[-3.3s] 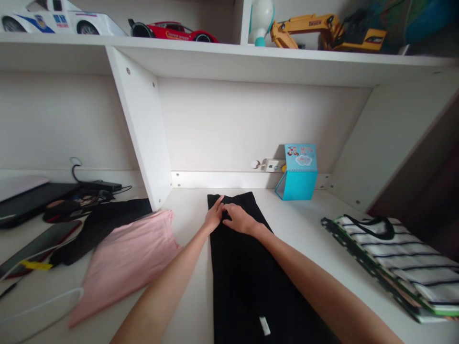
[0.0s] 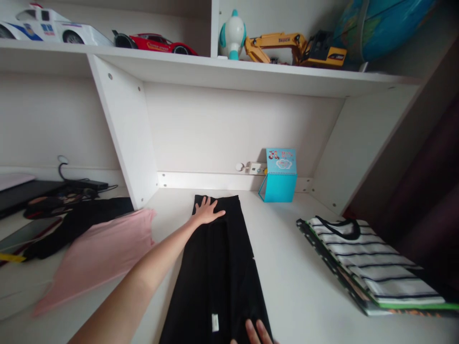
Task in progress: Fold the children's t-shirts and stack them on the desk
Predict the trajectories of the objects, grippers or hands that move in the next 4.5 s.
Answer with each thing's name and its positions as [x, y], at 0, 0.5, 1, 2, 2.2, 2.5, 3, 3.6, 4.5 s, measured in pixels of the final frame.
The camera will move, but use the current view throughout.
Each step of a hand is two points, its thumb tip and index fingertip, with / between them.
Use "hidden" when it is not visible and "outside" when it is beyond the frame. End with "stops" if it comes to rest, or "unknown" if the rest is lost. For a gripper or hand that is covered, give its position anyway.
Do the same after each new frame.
black t-shirt with colorful print: [219, 269] [212, 270] [206, 283] [221, 238] [224, 207] [225, 228] [227, 248] [232, 269] [260, 271]
left hand: [225, 209]/[219, 199] [216, 333]/[236, 283] [182, 269]/[194, 258] [204, 206]/[206, 199] [203, 184]/[207, 176] [185, 221]/[203, 218] [229, 294]/[241, 271] [198, 241]/[196, 224] [229, 259]/[226, 241]

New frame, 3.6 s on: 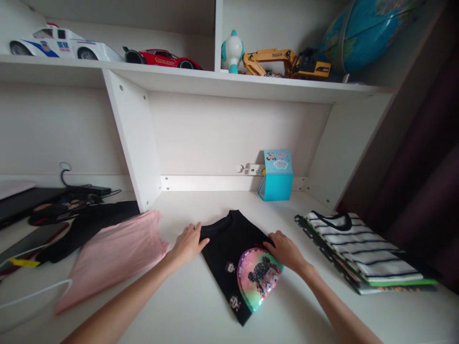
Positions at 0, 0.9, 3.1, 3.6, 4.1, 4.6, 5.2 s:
black t-shirt with colorful print: [242, 259] [263, 258] [344, 242] stops
pink t-shirt with black lettering: [115, 254] [115, 254] hidden [128, 256] [143, 235] [219, 260] [221, 259]
left hand: [207, 238]/[203, 223] [238, 251]/[234, 236] unknown
right hand: [268, 241]/[269, 238] [287, 251]/[283, 240] [243, 247]/[238, 244] [243, 249]/[238, 244] [244, 250]/[239, 244] [253, 232]/[249, 240] [245, 250]/[243, 243]

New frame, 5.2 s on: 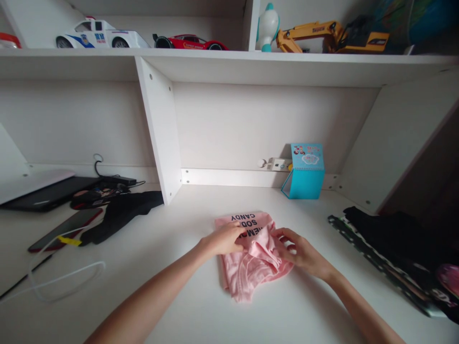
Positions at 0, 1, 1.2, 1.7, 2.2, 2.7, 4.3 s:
pink t-shirt with black lettering: [252, 254] [245, 236] [245, 238] [257, 242] [275, 245] [281, 255] [298, 207]
right hand: [277, 247]/[273, 240] [311, 229]/[313, 220] [299, 235]/[295, 225] [316, 233]/[314, 238] [240, 225]/[240, 217] [246, 221]/[245, 225] [437, 95]/[413, 93]

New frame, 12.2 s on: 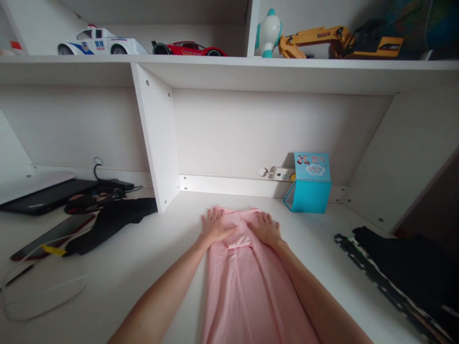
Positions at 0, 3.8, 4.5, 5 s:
pink t-shirt with black lettering: [247, 279] [255, 266] [270, 243] [260, 272]
left hand: [236, 229]/[223, 210] [226, 229]/[227, 228] [230, 206]/[232, 204] [220, 231]/[226, 217]
right hand: [249, 222]/[258, 212] [275, 229]/[277, 233] [304, 216]/[306, 215] [293, 276]/[280, 260]

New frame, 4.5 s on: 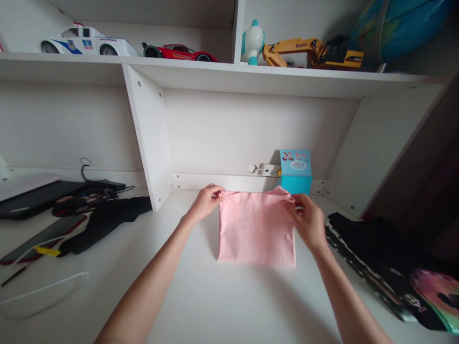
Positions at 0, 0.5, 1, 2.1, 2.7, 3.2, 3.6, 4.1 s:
pink t-shirt with black lettering: [257, 227] [249, 253] [263, 269] [381, 249] [389, 254] [395, 258] stops
small plain black garment: [105, 219] [105, 219] [105, 219] [105, 219] [105, 219] [105, 219] [103, 224] [246, 237]
left hand: [222, 199]/[224, 198] [214, 223]/[219, 211] [240, 247]/[258, 243] [322, 239]/[332, 225] [351, 267]/[339, 244] [160, 207]/[161, 204] [123, 203]/[120, 201] [231, 270]/[243, 256]
right hand: [286, 205]/[287, 203] [275, 253]/[266, 242] [281, 279]/[279, 287] [416, 238]/[419, 229] unknown

